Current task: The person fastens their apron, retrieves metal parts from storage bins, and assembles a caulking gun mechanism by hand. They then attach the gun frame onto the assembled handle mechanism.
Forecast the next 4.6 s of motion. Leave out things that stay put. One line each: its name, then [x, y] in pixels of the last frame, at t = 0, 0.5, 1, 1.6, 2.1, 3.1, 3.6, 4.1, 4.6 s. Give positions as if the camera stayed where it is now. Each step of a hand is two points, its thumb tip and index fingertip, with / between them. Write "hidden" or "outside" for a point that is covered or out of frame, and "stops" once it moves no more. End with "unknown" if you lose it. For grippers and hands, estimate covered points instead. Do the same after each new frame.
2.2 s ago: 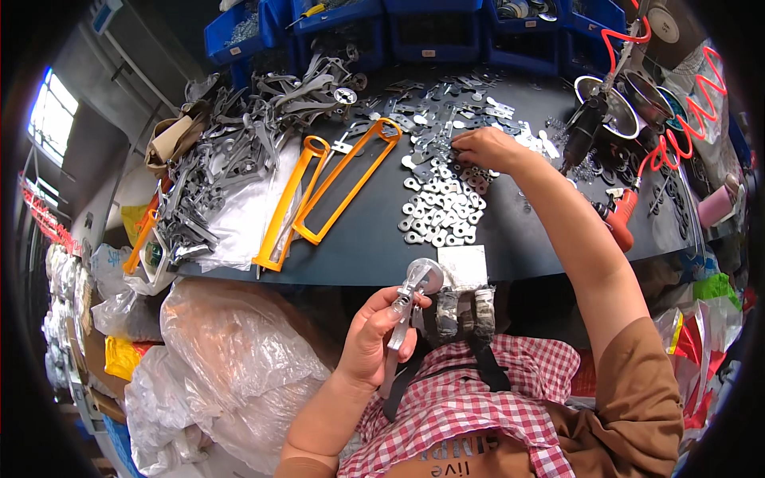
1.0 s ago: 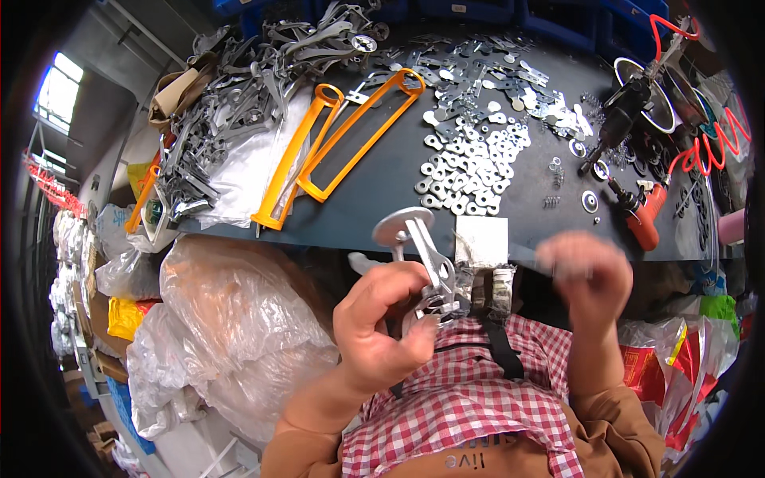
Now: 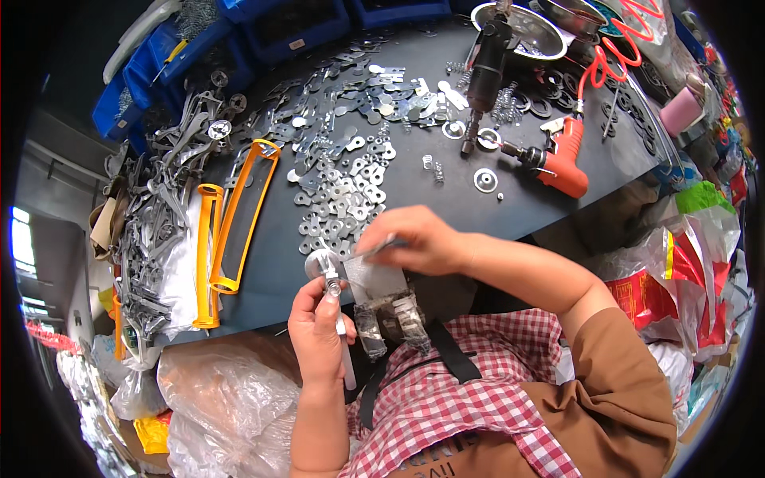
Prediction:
silver caulking gun handle mechanism: [332, 290] [319, 310] [328, 330] [332, 323] [334, 321] [333, 349] [318, 342] [299, 340] [318, 351]
flat metal release lever: [377, 249] [507, 195] [486, 193] [459, 192] [369, 379] [334, 341] [312, 344] [279, 335] [310, 340]
small coil spring: [470, 205] [470, 205] [463, 185] [453, 200] [385, 327] hidden hidden hidden hidden
teardrop metal push plate: hidden hidden hidden hidden hidden hidden [357, 201] [335, 234] hidden
left hand: [330, 291]/[331, 279] [313, 320]/[318, 300] [323, 340]/[328, 320] [330, 335]/[333, 312] [342, 352]/[327, 320] [321, 360]/[323, 320] [309, 370]/[317, 315] [279, 365]/[290, 312] [352, 406]/[291, 342]
right hand: [374, 257]/[364, 248] [496, 196]/[495, 180] [464, 188]/[455, 173] [443, 210]/[443, 202] [395, 397]/[391, 398] [356, 262]/[344, 256] [356, 213]/[357, 196] [347, 239]/[345, 232] [333, 346]/[313, 330]

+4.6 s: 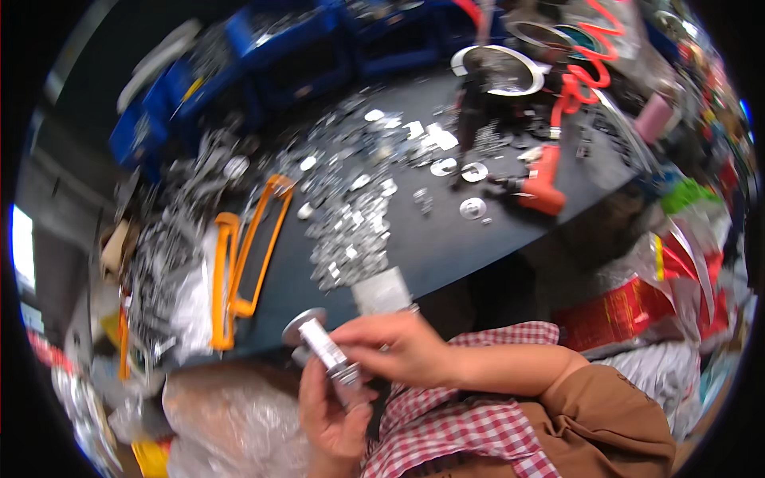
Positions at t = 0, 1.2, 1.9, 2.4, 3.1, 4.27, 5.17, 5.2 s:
silver caulking gun handle mechanism: [332, 358] [367, 328] [325, 341] [332, 332] [324, 290] [314, 284] [338, 369] [340, 365]
long hooked metal rod: hidden [587, 119] [715, 170] [633, 148] [423, 301] [412, 308] hidden hidden
left hand: [364, 406]/[307, 353] [371, 405]/[345, 344] [343, 401]/[319, 341] [355, 390]/[321, 329] [358, 319]/[306, 284] [351, 315]/[318, 286] [352, 381]/[373, 368] [354, 380]/[374, 367]
right hand: [346, 353]/[329, 339] [566, 135]/[578, 132] [724, 178]/[714, 154] [659, 122]/[644, 120] [465, 308]/[447, 288] [398, 314]/[386, 300] [436, 212]/[433, 208] [435, 210]/[433, 205]

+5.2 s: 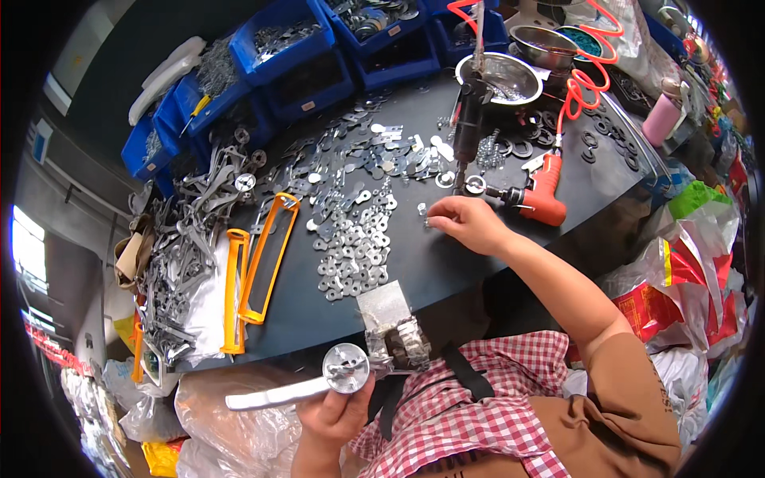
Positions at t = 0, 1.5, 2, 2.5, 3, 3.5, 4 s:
silver caulking gun handle mechanism: [338, 374] [358, 323] [361, 313] [368, 329] [399, 376] [411, 379] [360, 410]
long hooked metal rod: hidden hidden [421, 370] [427, 381] [434, 393] [441, 406] hidden
small coil spring: [428, 222] hidden [461, 253] [402, 307] hidden hidden hidden
left hand: [352, 388]/[370, 376] [372, 357]/[380, 332] [374, 350]/[380, 321] [380, 358]/[389, 336] [414, 384]/[418, 370] [414, 400]/[431, 385] [386, 418]/[390, 421]
right hand: [432, 223]/[431, 217] [495, 223]/[489, 194] [454, 263]/[453, 232] [418, 279]/[411, 233] [418, 378]/[401, 364] [435, 369]/[421, 351] [418, 405]/[407, 405]

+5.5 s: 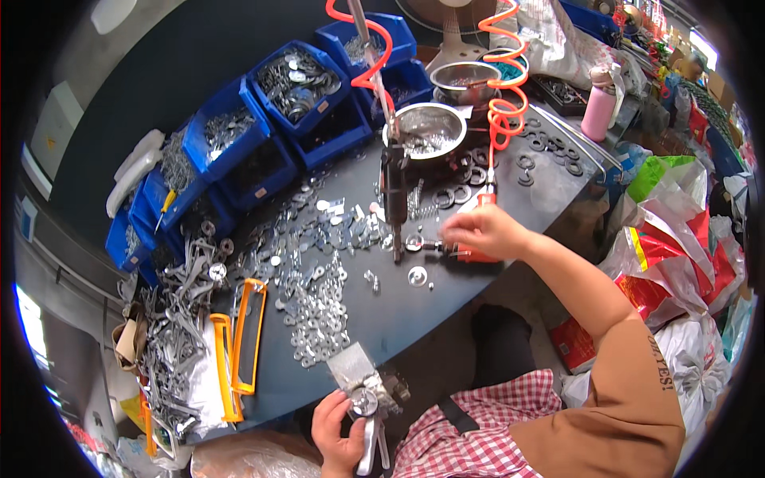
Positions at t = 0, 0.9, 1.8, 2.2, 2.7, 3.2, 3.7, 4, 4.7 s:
black-framed eyeglasses: hidden [417, 145] outside outside hidden hidden hidden hidden hidden
left hand: [367, 418]/[351, 404] [361, 391]/[357, 379] outside outside unknown
right hand: [447, 239]/[441, 235] [444, 164]/[440, 144] [504, 470]/[504, 454] outside [571, 454]/[574, 441] [560, 379]/[556, 374] [354, 329]/[341, 307] [322, 301]/[320, 280] [318, 313]/[313, 295]

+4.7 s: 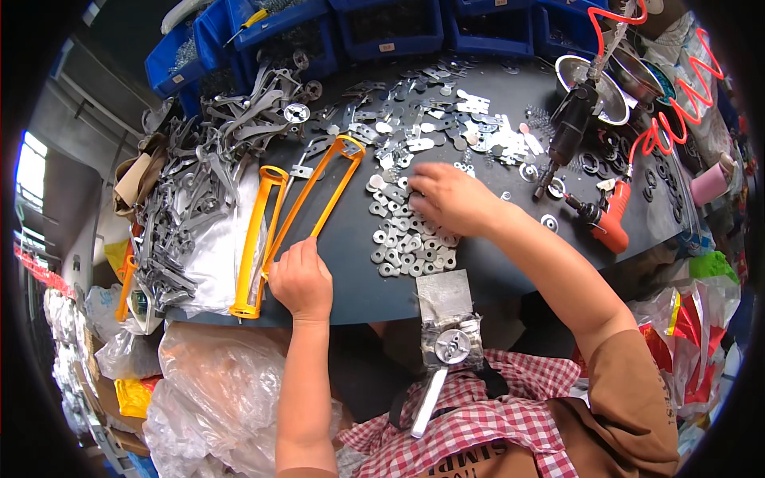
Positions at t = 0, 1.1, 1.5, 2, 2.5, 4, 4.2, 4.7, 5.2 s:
orange caulking gun frame: [313, 203] [318, 200] [319, 198] [314, 196] [284, 347] [369, 338] [353, 338] [327, 382] [347, 356]
black plastic ring: hidden hidden hidden hidden [616, 144] [453, 346] [453, 345] [464, 346] [468, 348]
left hand: [310, 250]/[311, 240] [309, 247]/[308, 236] [309, 244]/[307, 234] [295, 244]/[294, 235] [309, 376]/[314, 361] [399, 378]/[417, 372] [393, 377]/[409, 371] [410, 327]/[419, 320] [438, 320]/[443, 315]
right hand: [417, 210]/[414, 185] [495, 146]/[495, 138] [491, 162]/[493, 155] [579, 176]/[587, 154] [620, 158]/[620, 157] [466, 366]/[447, 331] [454, 364]/[468, 325] [450, 361]/[461, 327] [446, 363]/[463, 322]

